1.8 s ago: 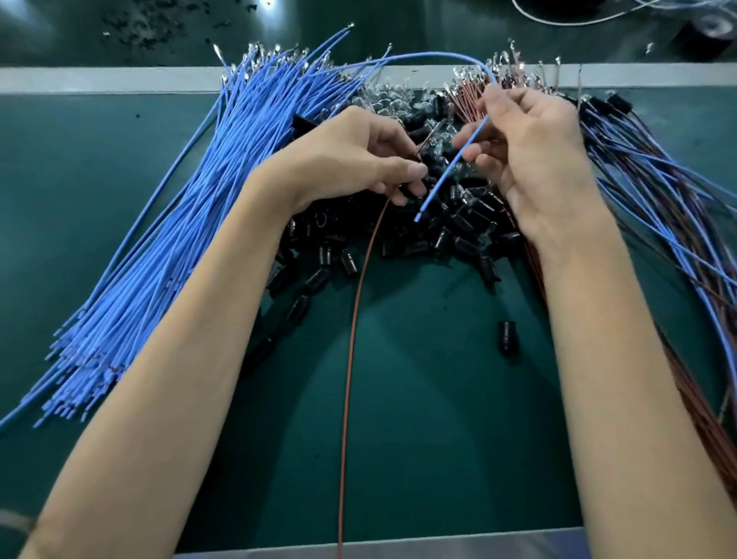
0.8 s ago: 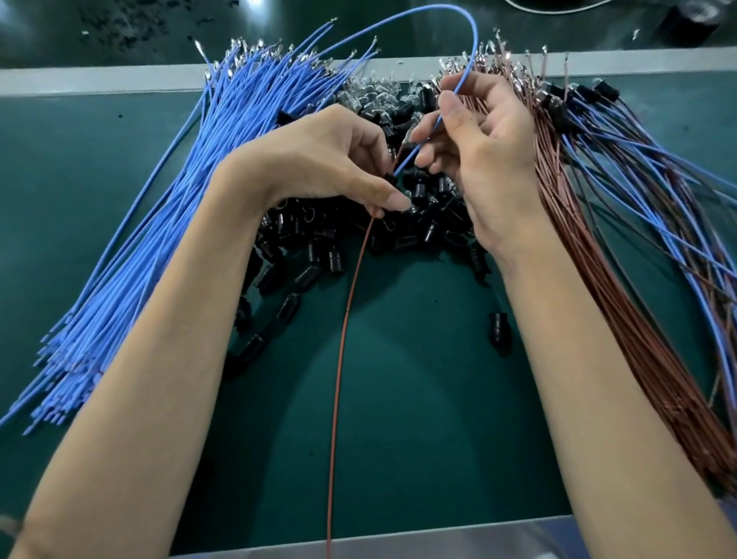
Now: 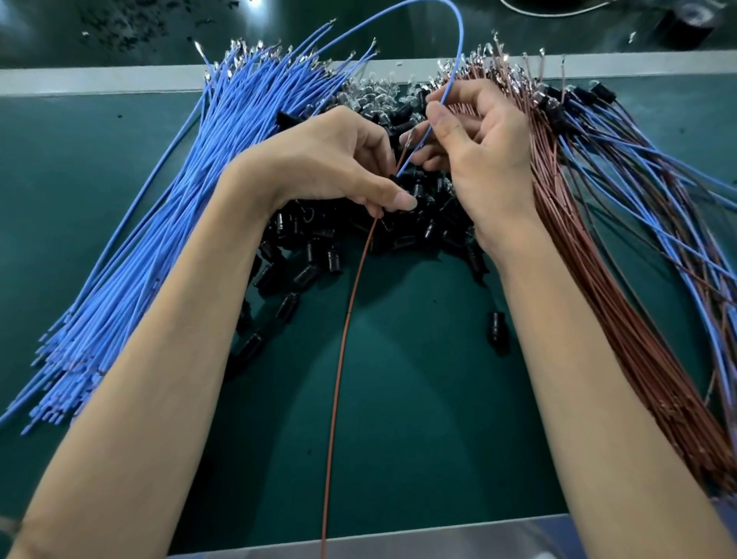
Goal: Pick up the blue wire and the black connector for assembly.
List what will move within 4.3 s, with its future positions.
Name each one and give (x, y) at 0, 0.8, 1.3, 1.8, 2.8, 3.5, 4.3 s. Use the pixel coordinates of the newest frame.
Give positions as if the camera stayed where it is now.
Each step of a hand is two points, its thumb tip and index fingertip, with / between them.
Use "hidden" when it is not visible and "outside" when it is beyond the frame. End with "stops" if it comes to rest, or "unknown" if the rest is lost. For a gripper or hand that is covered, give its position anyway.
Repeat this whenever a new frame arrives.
blue wire with metal terminal: (447, 3) (447, 11) (460, 8) (468, 23) (467, 32) (471, 34) (485, 34)
brown wire with metal terminal: (342, 346) (343, 343) (344, 338) (339, 341) (333, 344) (333, 343) (336, 328)
black connector sleeve: (391, 183) (403, 177) (402, 167) (401, 171) (399, 177) (399, 176) (400, 152)
left hand: (419, 205)/(395, 189) (426, 193)/(407, 182) (425, 183)/(413, 173) (424, 185)/(413, 175) (416, 196)/(406, 185) (420, 197)/(399, 173) (415, 169)/(407, 159)
right hand: (431, 107)/(430, 103) (434, 105)/(440, 112) (430, 118)/(440, 111) (426, 124)/(434, 116) (407, 160)/(424, 125) (403, 145)/(429, 128) (420, 127)/(442, 117)

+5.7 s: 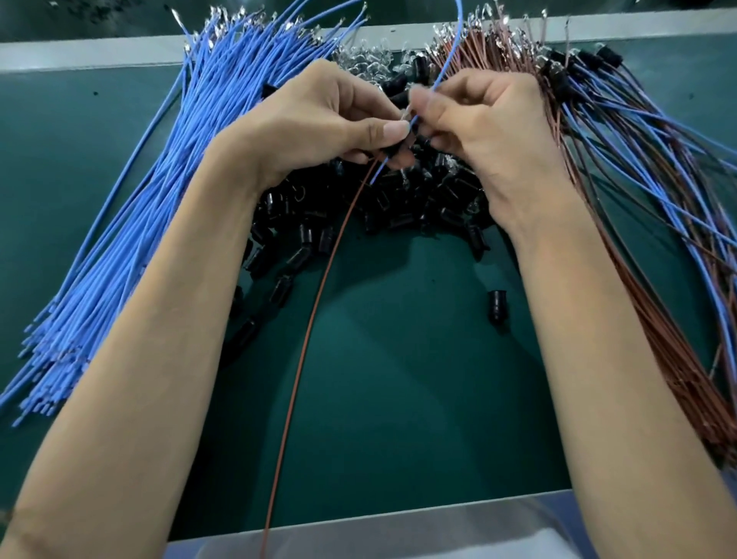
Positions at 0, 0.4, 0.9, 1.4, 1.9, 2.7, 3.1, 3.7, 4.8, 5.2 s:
blue wire with metal terminal: (459, 12) (435, 16) (428, 51) (390, 142) (379, 190) (383, 208) (388, 181) (365, 188) hidden hidden
brown wire with metal terminal: (312, 320) (310, 320) (332, 325) (344, 317) (367, 317) (370, 306) (381, 263) (345, 280) hidden hidden
black connector sleeve: (398, 141) (396, 145) (397, 127) (389, 118) (380, 103) (375, 76) (399, 4) (356, 69) hidden hidden
left hand: (412, 129)/(417, 136) (412, 133)/(415, 142) (412, 103)/(418, 120) (400, 90)/(401, 110) (390, 80)/(388, 98) (389, 50)/(379, 61) outside (349, 41)/(358, 62) unknown
right hand: (408, 99)/(418, 115) (401, 106)/(414, 124) (379, 162)/(410, 133) (364, 334)/(368, 234) (360, 296)/(379, 311) (362, 208)/(386, 216) (369, 182)/(391, 167) (343, 199)/(361, 204) unknown

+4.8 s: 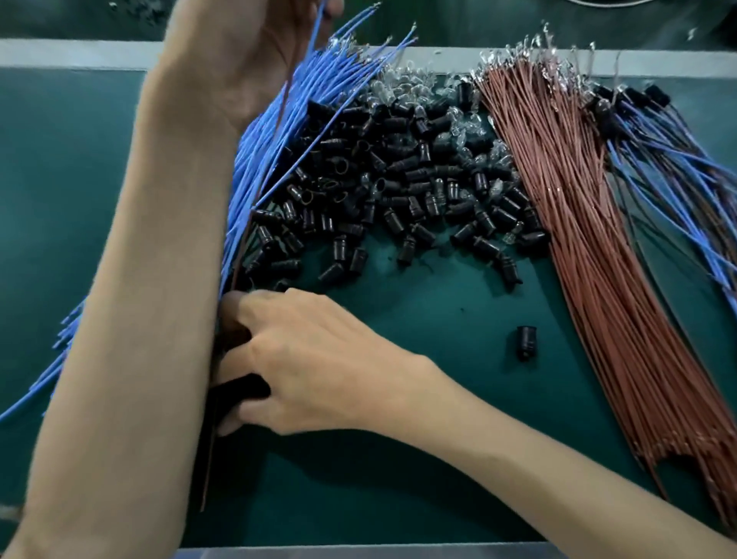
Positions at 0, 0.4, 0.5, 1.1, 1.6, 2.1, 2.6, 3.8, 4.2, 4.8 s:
blue wire with metal terminal: hidden hidden hidden (297, 259) (310, 357) (305, 359) (302, 324) (276, 316) (287, 296) (278, 306)
brown wire with metal terminal: hidden hidden hidden (306, 268) (300, 360) (290, 365) (283, 331) (264, 327) (271, 301) (269, 313)
black connector sleeve: hidden hidden hidden (350, 90) (385, 154) (394, 167) hidden hidden hidden hidden
small clear plastic insert: hidden hidden hidden hidden (456, 132) (455, 121) (435, 115) (427, 130) (420, 122) (422, 133)

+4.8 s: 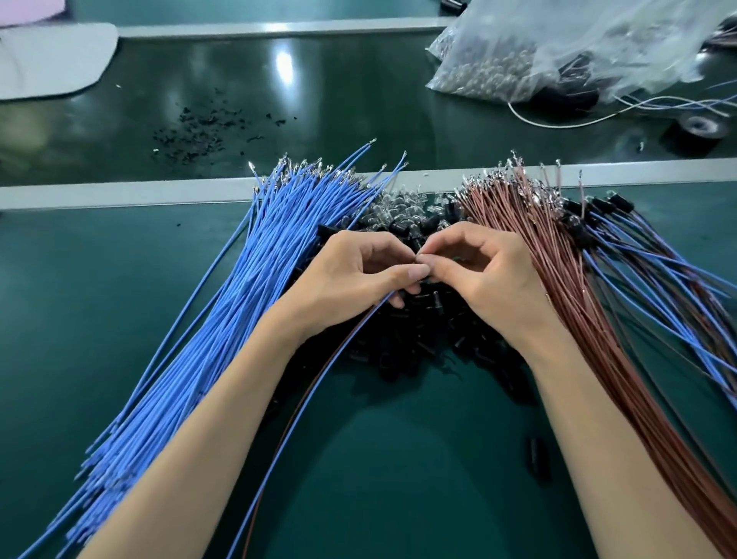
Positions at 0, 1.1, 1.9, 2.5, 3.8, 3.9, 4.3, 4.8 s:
blue wire with metal terminal: (294, 424) (303, 412) (294, 414) (294, 414) (289, 405) (289, 404) stops
brown wire with metal terminal: (286, 432) (300, 416) (304, 418) (303, 418) (296, 407) stops
small clear plastic insert: (419, 257) (423, 258) (436, 252) (425, 266) (439, 252) (441, 249) (447, 242) (454, 235)
left hand: (424, 272)/(424, 272) (426, 269)/(426, 259) (428, 277)/(416, 283) (441, 284)/(428, 258) (435, 260)/(438, 266) (432, 258)/(437, 261) (426, 244)/(428, 252) (427, 248)/(429, 257)
right hand: (416, 260)/(420, 253) (420, 262)/(420, 253) (433, 261)/(430, 247) (422, 272)/(421, 261) (441, 249)/(443, 239) (443, 247)/(445, 237) (477, 228)/(449, 228) (464, 233)/(460, 222)

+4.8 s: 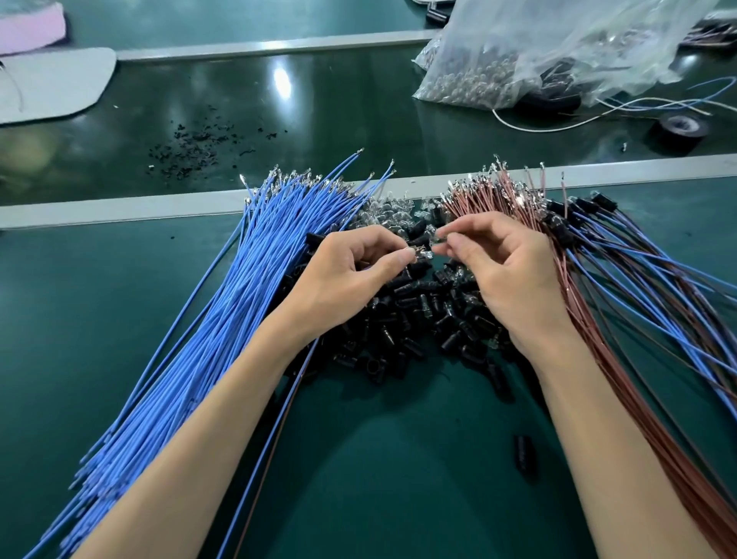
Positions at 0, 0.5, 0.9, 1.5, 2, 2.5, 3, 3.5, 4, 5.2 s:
blue wire with metal terminal: (284, 409) (286, 411) (291, 409) stops
brown wire with metal terminal: (288, 415) (291, 414) (294, 412) (293, 408) (295, 410) (298, 411) (294, 415) (297, 415) (298, 417) (301, 408)
small clear plastic insert: (438, 239) (417, 246) (422, 247) (416, 250) (419, 253) (417, 252) (412, 254) (410, 250) (411, 247) (416, 249)
left hand: (411, 252)/(413, 261) (423, 280)/(414, 288) (419, 256)/(416, 264) (415, 254)/(412, 262) (411, 252)/(408, 261) (415, 254)/(413, 263) (413, 254)/(410, 264) (411, 252)/(407, 260) (409, 245)/(403, 255) (401, 235)/(402, 239)
right hand: (448, 237)/(442, 227) (412, 247)/(410, 248) (417, 244)/(419, 250) (414, 256)/(416, 244) (423, 248)/(418, 232) (418, 256)/(419, 239) (411, 255)/(412, 239) (413, 251)/(409, 242) (409, 250)/(413, 228) (416, 247)/(422, 225)

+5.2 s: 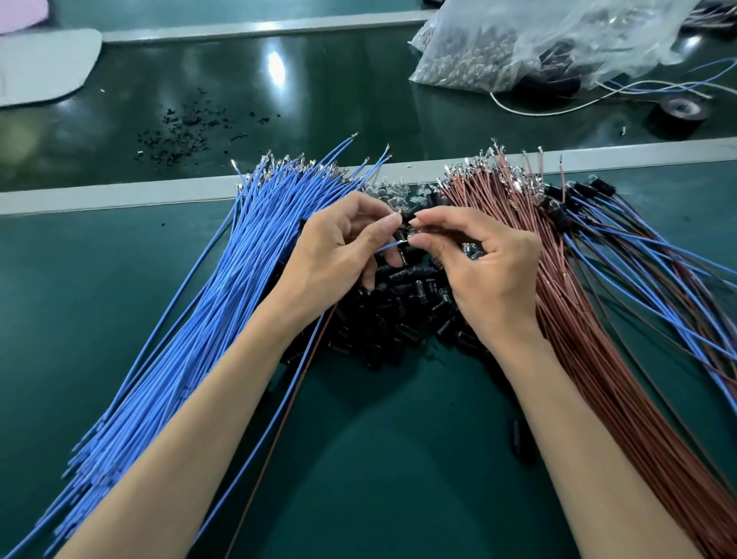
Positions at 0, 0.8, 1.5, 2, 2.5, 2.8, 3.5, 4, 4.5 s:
blue wire with metal terminal: (288, 394) (266, 395) (270, 403) (274, 393) (278, 382) (274, 383) (259, 388) (274, 390) (275, 384)
brown wire with metal terminal: (295, 394) (268, 397) (275, 402) (278, 393) (283, 382) (257, 383) (252, 388) (272, 387) (275, 388)
black connector sleeve: hidden (316, 299) (328, 317) (346, 297) (351, 283) (348, 276) (381, 273) (411, 252) (412, 256)
small clear plastic insert: (411, 233) (405, 244) (393, 257) (414, 240) (423, 236) (429, 234) (413, 255) (426, 242) (424, 247)
left hand: (395, 219)/(397, 223) (401, 242)/(397, 258) (394, 263)/(388, 276) (393, 277)/(391, 278) (346, 292)/(357, 298) (359, 310)/(345, 290) (375, 273)/(375, 294) (406, 252)/(400, 286) (407, 251)/(403, 293)
right hand: (410, 230)/(417, 208) (408, 245)/(406, 219) (388, 259)/(389, 237) (418, 238)/(414, 220) (424, 237)/(428, 214) (430, 240)/(432, 203) (413, 253)/(412, 233) (423, 243)/(429, 221) (416, 254)/(422, 231)

